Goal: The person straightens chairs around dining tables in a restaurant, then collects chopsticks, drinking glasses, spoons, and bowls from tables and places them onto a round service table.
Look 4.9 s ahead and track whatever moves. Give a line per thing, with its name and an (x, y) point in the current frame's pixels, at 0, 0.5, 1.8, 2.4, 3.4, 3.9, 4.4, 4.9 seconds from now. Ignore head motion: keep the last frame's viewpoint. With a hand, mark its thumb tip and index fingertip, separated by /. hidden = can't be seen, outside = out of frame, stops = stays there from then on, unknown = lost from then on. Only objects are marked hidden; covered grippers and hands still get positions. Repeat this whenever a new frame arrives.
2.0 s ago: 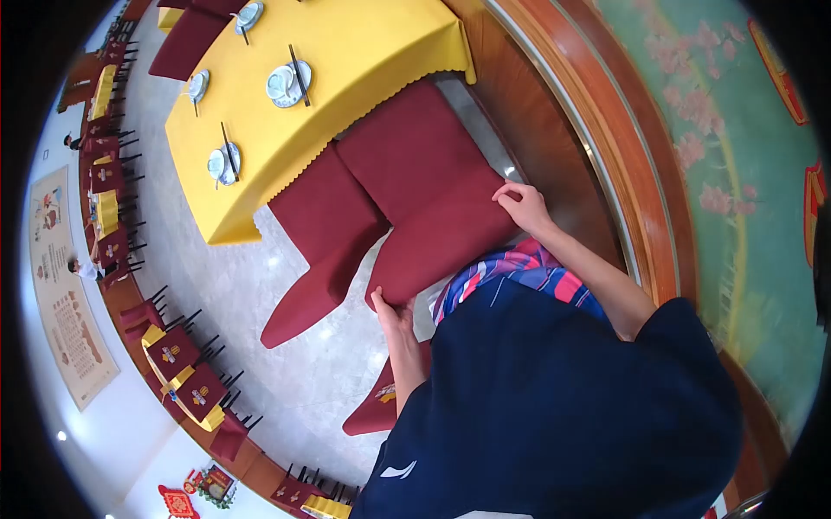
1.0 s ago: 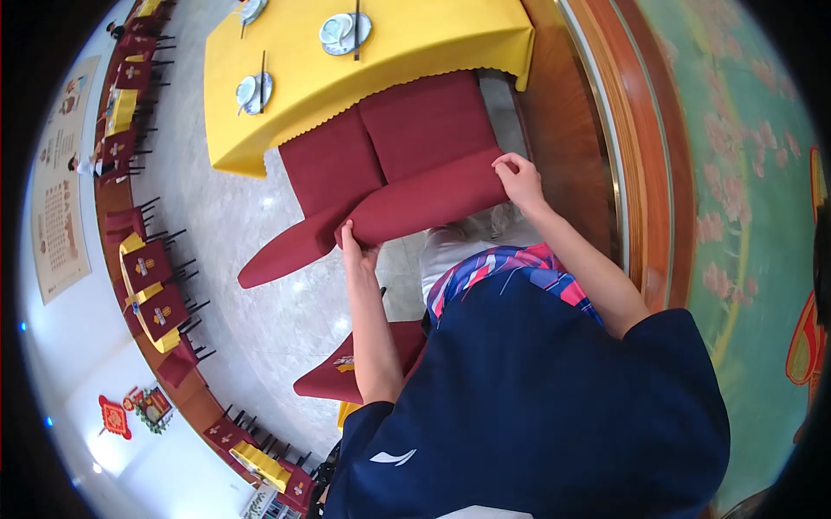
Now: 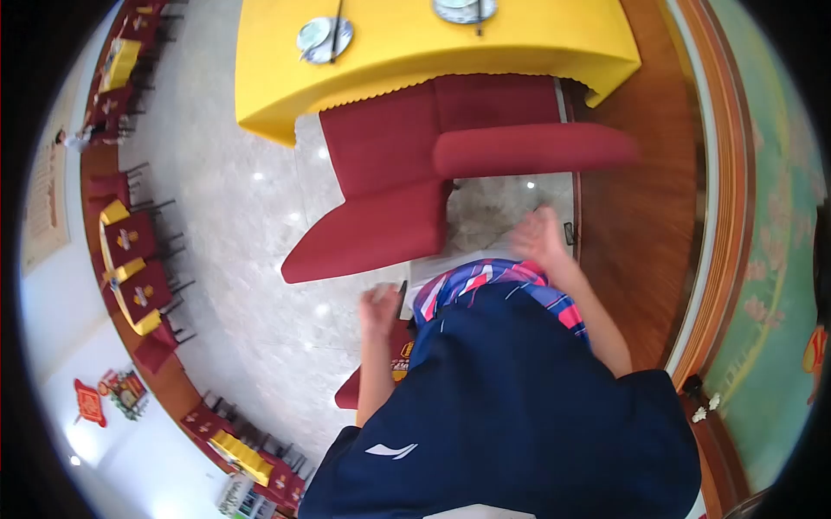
maroon covered chair: (377, 201) (350, 203) (356, 173) (339, 161) (330, 150) (324, 143) stops
black chopsticks: (336, 30) (336, 30) (336, 30) (336, 30) (336, 30) (339, 32) (331, 41) (271, 90)
left hand: (368, 288)/(380, 281) (264, 247)/(268, 246) (250, 210)/(256, 209) (228, 207)/(235, 203) (218, 181)/(228, 178) (178, 189)/(186, 181) (190, 111)/(195, 98) (252, 43)/(254, 45)
right hand: (544, 206)/(525, 214) (381, 220)/(414, 204) (384, 165)/(401, 160) (448, 183)/(474, 182) (405, 99)/(416, 116) (289, 71)/(312, 67) (270, 74)/(272, 93) (278, 76)/(292, 94)

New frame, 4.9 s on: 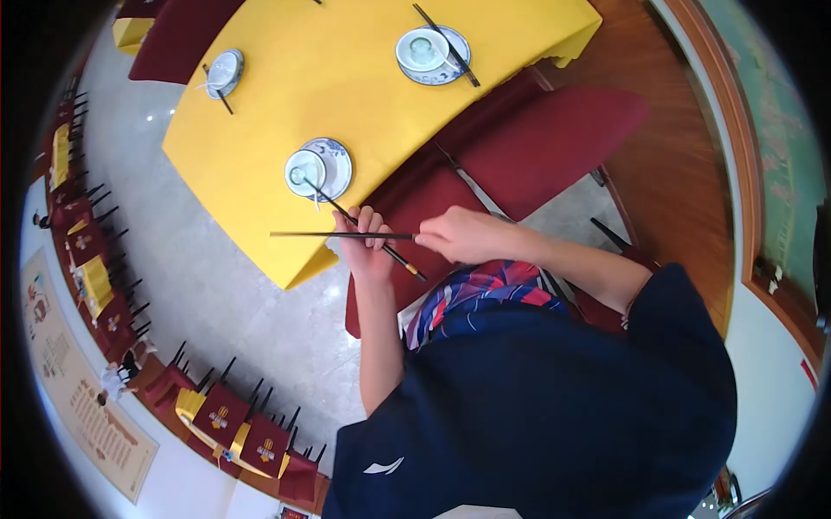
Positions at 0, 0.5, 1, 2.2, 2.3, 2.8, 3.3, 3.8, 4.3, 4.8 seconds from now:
black chopsticks: (364, 231) (353, 273) (386, 330) (285, 378) (274, 385) (223, 389) (161, 313) (133, 249) (105, 191) (117, 95)
pair of black chopsticks: (447, 45) (447, 45) (443, 41) (289, 376) (278, 384) hidden hidden hidden hidden hidden
pair of black chopsticks: (217, 88) (217, 88) (217, 88) (217, 88) (217, 88) (217, 88) (217, 88) (217, 88) (217, 88) (160, 143)
left hand: (338, 209)/(354, 215) (314, 265)/(348, 250) (365, 318)/(390, 318) (271, 385)/(288, 382) (260, 385)/(272, 391) (214, 383)/(218, 373) (152, 305)/(157, 316) (125, 242)/(127, 254) (97, 179)/(99, 189) (114, 83)/(113, 87)
right hand: (422, 239)/(437, 245) (428, 268)/(443, 263) (466, 73)/(469, 86) (324, 389)/(332, 382) (306, 391)/(312, 384) (233, 401)/(244, 387) (166, 325)/(177, 326) (169, 155)/(169, 159) (217, 69)/(220, 67) (173, 129)/(168, 128)

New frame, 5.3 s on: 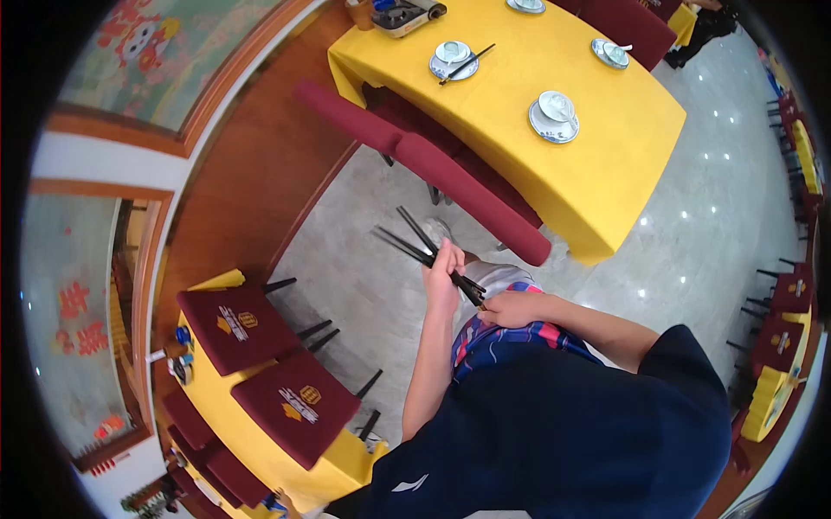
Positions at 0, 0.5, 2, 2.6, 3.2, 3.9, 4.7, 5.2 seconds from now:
black chopsticks: (435, 262) (291, 206) (454, 307) (603, 444) (643, 490) (698, 479) (742, 447) (758, 432)
left hand: (443, 240)/(450, 266) (301, 188)/(293, 208) (472, 319)/(454, 327) (595, 457)/(597, 444) (637, 496)/(643, 490) (694, 485)/(699, 479) (740, 455)/(742, 452) (758, 437)/(757, 436)
right hand: (478, 316)/(489, 318) (429, 97)/(436, 109) (411, 340)/(404, 339) (652, 447)/(646, 441) (655, 504)/(651, 504) (706, 485)/(703, 487) (752, 443)/(750, 445) (762, 434)/(762, 434)

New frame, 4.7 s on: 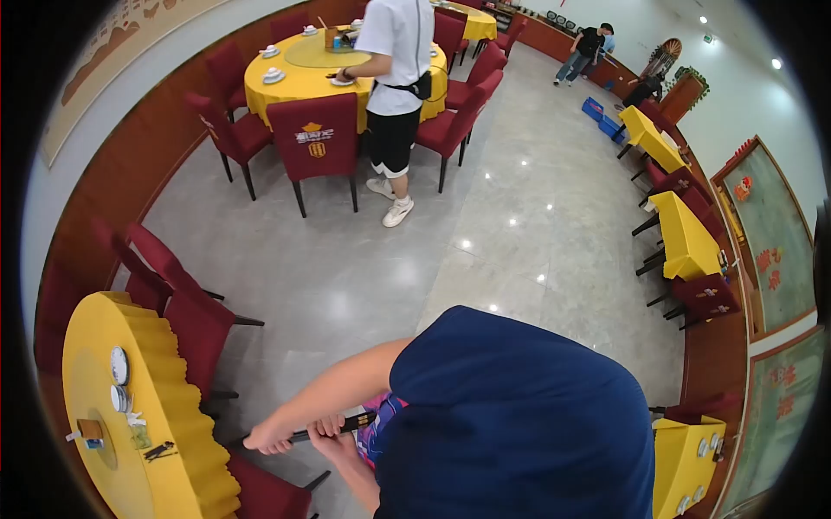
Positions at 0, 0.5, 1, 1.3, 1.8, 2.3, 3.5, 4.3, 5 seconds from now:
black chopsticks: (305, 432) (184, 439) (164, 471) (168, 468) (160, 464) (155, 463) (155, 450) hidden hidden
left hand: (311, 418)/(320, 434) (186, 437)/(191, 438) (172, 460)/(177, 465) (175, 462)/(178, 465) (163, 454)/(173, 466) (157, 461)/(162, 471) (300, 495)/(301, 492) (489, 456)/(484, 453) (630, 467)/(625, 468)
right hand: (254, 451)/(268, 449) (144, 420)/(151, 426) (149, 475)/(156, 471) (159, 475)/(162, 467) (154, 468)/(158, 464) (148, 453)/(150, 446) (229, 425)/(226, 423) outside outside

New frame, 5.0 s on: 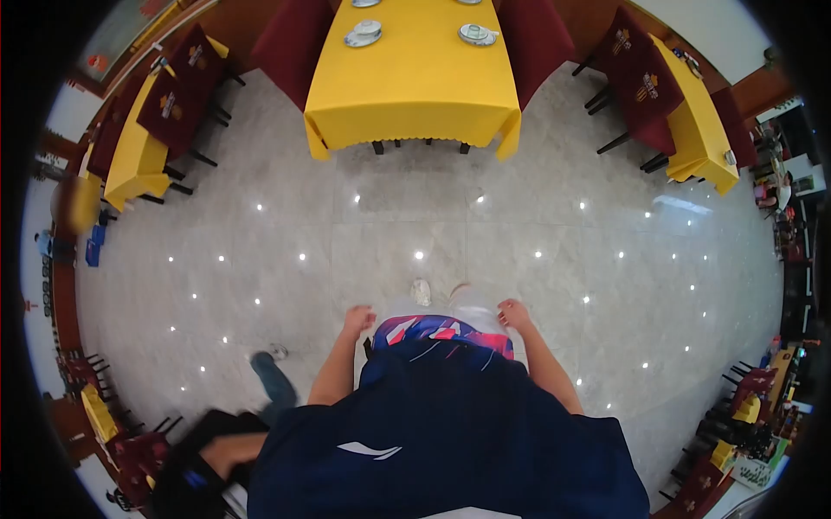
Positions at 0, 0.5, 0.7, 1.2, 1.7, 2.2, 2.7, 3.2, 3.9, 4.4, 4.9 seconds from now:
green-tinted drinking glass: (476, 31) (476, 31) (476, 31) (471, 25) (442, 58) (433, 63) stops
clear drinking glass: (366, 27) (366, 27) (366, 27) (366, 27) (373, 33) (384, 36) (418, 67) stops
green-tinted drinking glass: hidden hidden hidden hidden hidden hidden outside outside (452, 25) (441, 53) (440, 58)
left hand: (367, 307)/(371, 306) (371, 162)/(373, 168) (361, 159)/(362, 164) (352, 52)/(348, 56) (380, 26)/(367, 33) (384, 31)/(389, 32) (415, 64)/(417, 56) (415, 63)/(416, 54) outside outside unknown
right hand: (500, 304)/(498, 306) (480, 92)/(490, 81) (475, 34)/(487, 29) (469, 26)/(479, 30) (435, 53)/(441, 57) (428, 64)/(434, 59) (465, 2)/outside outside (455, 24)/(453, 28) (445, 51)/(440, 44) unknown

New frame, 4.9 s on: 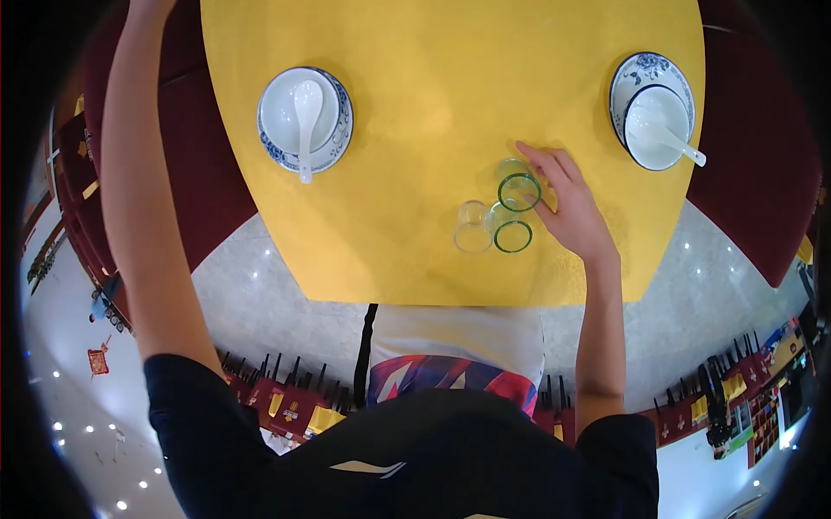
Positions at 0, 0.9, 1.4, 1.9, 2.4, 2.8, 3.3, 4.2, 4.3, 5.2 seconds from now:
green-tinted drinking glass: (509, 231) (509, 231) (503, 221) (503, 222) (489, 370) (441, 455) (435, 476) (472, 486) (473, 485) (486, 475)
clear drinking glass: (473, 228) (473, 228) (469, 224) (465, 216) (387, 321) (376, 409) (454, 447) (499, 471) stops
green-tinted drinking glass: (518, 188) (518, 188) (515, 179) (512, 190) (490, 354) (450, 451) (452, 475) (477, 485) (476, 484) (486, 477)
green-tinted drinking glass: hidden (446, 197) (452, 201) (458, 206) (399, 329) (410, 429) (467, 467) (499, 480) (497, 480) (505, 477)

